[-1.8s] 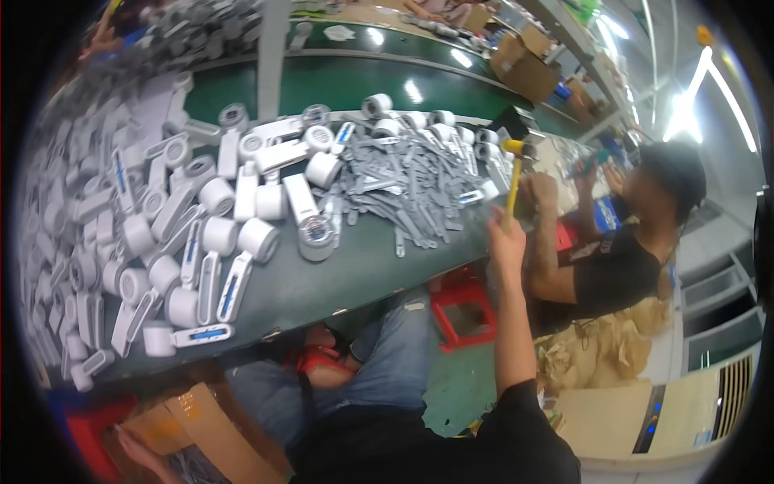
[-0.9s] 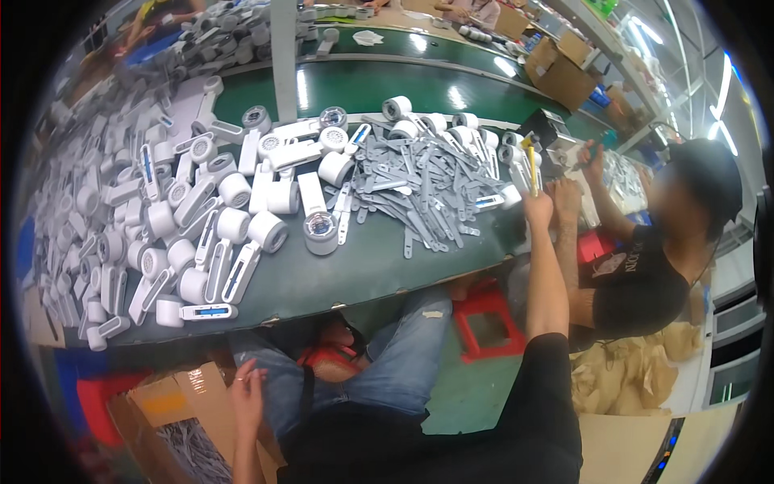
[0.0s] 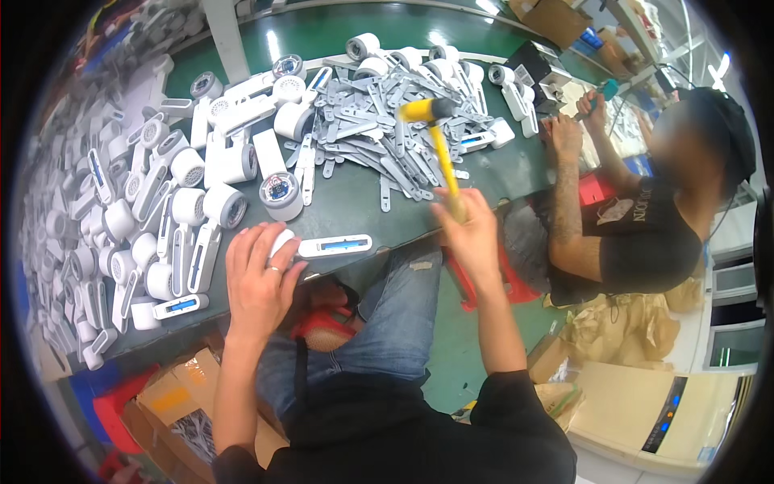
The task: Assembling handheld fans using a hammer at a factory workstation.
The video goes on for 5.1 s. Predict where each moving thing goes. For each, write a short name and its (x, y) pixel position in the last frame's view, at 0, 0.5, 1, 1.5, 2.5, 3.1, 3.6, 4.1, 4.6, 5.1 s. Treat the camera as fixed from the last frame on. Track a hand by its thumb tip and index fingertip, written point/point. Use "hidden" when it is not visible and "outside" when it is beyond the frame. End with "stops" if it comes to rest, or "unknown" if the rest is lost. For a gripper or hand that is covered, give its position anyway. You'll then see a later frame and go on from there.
yellow mallet: (443, 155) (375, 156) (430, 170) (409, 159) (365, 179) (417, 250) (404, 264) (455, 240) (402, 241) (373, 242)
white handheld fan: (314, 247) (300, 245) (300, 245) (298, 249) (321, 243) (319, 243) (319, 244) (348, 241) (333, 218) (331, 217)
gray plastic cover strip: hidden hidden (363, 232) (349, 231) (339, 240) (344, 237) (342, 239) (358, 285) (321, 224) (321, 223)
left hand: (297, 264)/(295, 241) (307, 259)/(302, 230) (357, 230)/(351, 220) (311, 257)/(295, 218) (319, 255)/(319, 234) (326, 251)/(337, 238) (327, 249)/(336, 237) (349, 272)/(354, 263) (312, 252)/(313, 228) (312, 248)/(313, 227)
right hand: (428, 213)/(429, 196) (408, 204)/(409, 194) (396, 240)/(395, 221) (377, 229)/(373, 225) (356, 234)/(349, 237) (438, 316)/(436, 274) (430, 322)/(430, 281) (458, 303)/(457, 271) (423, 318)/(424, 274) (399, 311)/(401, 270)

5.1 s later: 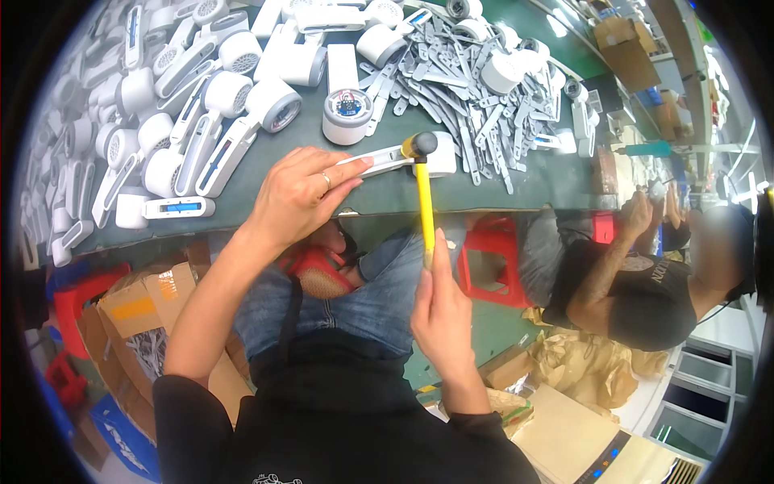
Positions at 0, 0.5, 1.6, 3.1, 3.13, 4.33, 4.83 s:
yellow mallet: (424, 200) (397, 203) (600, 153) (632, 156) (637, 157) (468, 122) (484, 128)
white handheld fan: (397, 157) (407, 157) (32, 268) hidden hidden hidden hidden
white handheld fan: (590, 128) (590, 128) hidden (621, 128) (625, 125) (354, 181) (354, 181)
gray plastic cover strip: (376, 160) (370, 163) (36, 280) hidden hidden hidden hidden
left hand: (355, 183)/(367, 161) (354, 181)/(344, 134) (37, 281)/(34, 289) (100, 299)/(109, 301) (99, 290)/(108, 293) (333, 112)/(353, 78) (353, 111)/(349, 100)
right hand: (428, 281)/(444, 238) (411, 284)/(422, 235) (566, 168)/(578, 158) (611, 167)/(614, 167) (615, 166)/(620, 165) (449, 169)/(449, 160) (456, 170)/(453, 163)

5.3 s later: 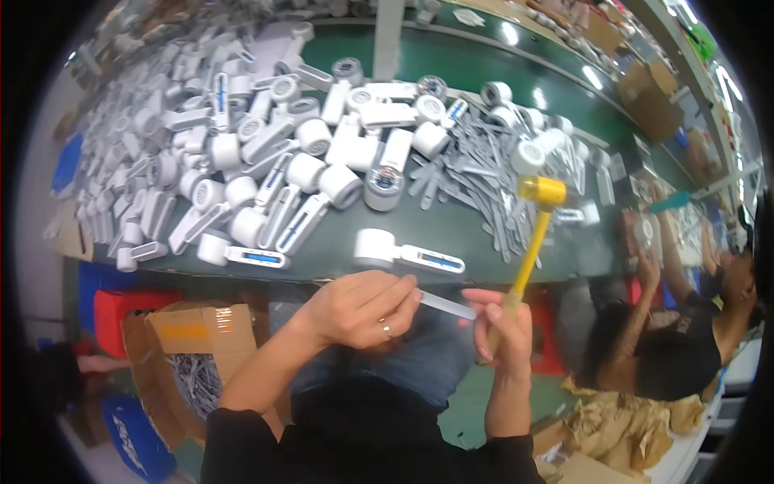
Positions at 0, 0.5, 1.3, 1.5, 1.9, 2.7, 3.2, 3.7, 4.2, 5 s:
yellow mallet: (532, 248) (462, 225) (477, 216) (479, 217) (503, 258) (474, 305) (511, 289) (483, 275) (443, 275) (491, 187)
white handheld fan: (405, 254) (401, 255) (411, 255) (418, 259) (418, 258) (419, 258) (433, 245) (424, 236) (432, 235) (102, 241)
gray plastic cover strip: (445, 305) (428, 258) (434, 259) (434, 262) (440, 262) (439, 262) (422, 280) (410, 238) (405, 242) (102, 259)
left hand: (404, 301)/(410, 297) (413, 270)/(410, 232) (414, 265)/(412, 253) (416, 262)/(428, 247) (414, 264)/(434, 259) (416, 265)/(433, 260) (421, 263)/(439, 262) (392, 256)/(402, 239) (396, 252)/(389, 217) (107, 268)/(97, 264)
right hand: (488, 305)/(467, 291) (455, 266)/(453, 259) (455, 253)/(444, 259) (450, 256)/(443, 262) (501, 309)/(498, 283) (475, 353)/(481, 323) (507, 338)/(504, 313) (478, 340)/(485, 303) (451, 336)/(455, 301) (469, 235)/(472, 218)

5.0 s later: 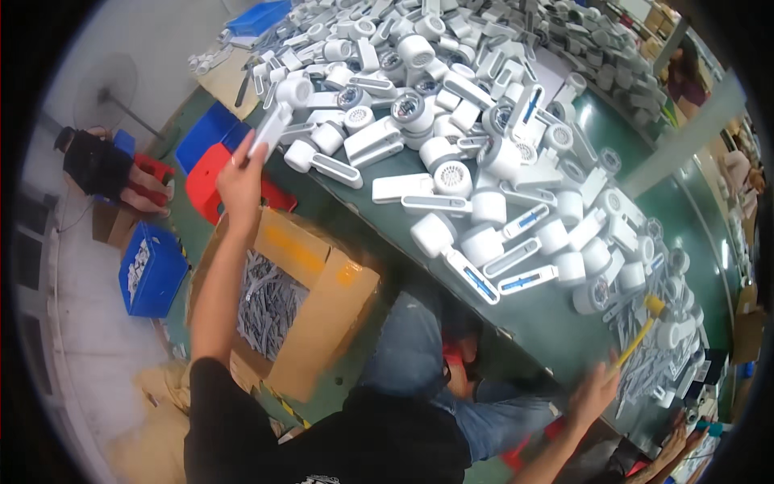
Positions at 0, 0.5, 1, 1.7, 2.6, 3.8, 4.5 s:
yellow mallet: (637, 339) (632, 357) (690, 411) (711, 397) (633, 393) (609, 350) (613, 352)
white handheld fan: (277, 117) (269, 70) hidden hidden hidden hidden hidden
white handheld fan: (691, 376) (691, 376) (691, 376) (704, 375) (559, 343) (562, 345) (564, 354)
left hand: (267, 146)/(256, 134) (280, 63)/(272, 60) (274, 160)/(282, 163) (340, 222)/(343, 194) (556, 348)/(573, 339) (564, 357)/(584, 340) (563, 357)/(582, 357)
right hand: (601, 363)/(608, 350) (596, 379)/(604, 368) (664, 413)/(664, 413) (687, 408)/(687, 408) (612, 414)/(615, 414) (581, 379)/(582, 370) (580, 372)/(572, 364)

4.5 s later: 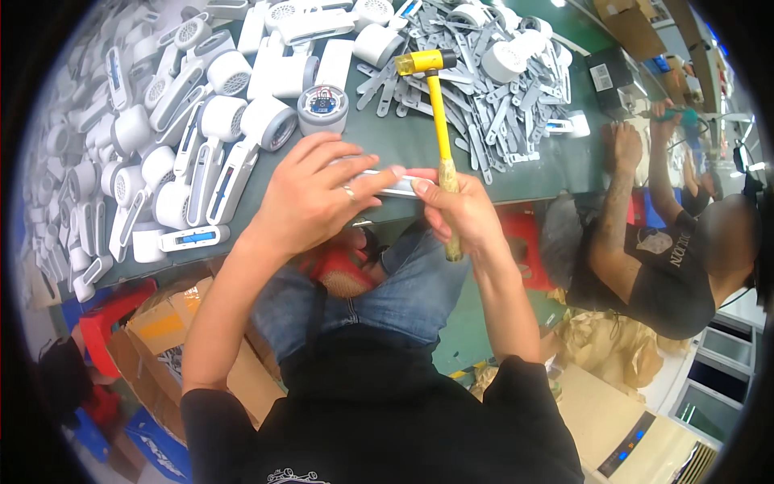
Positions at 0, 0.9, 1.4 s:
yellow mallet: (440, 127) (458, 222) (456, 222)
right hand: (415, 182)/(404, 179) (469, 291)/(480, 249) (466, 288)/(475, 247)

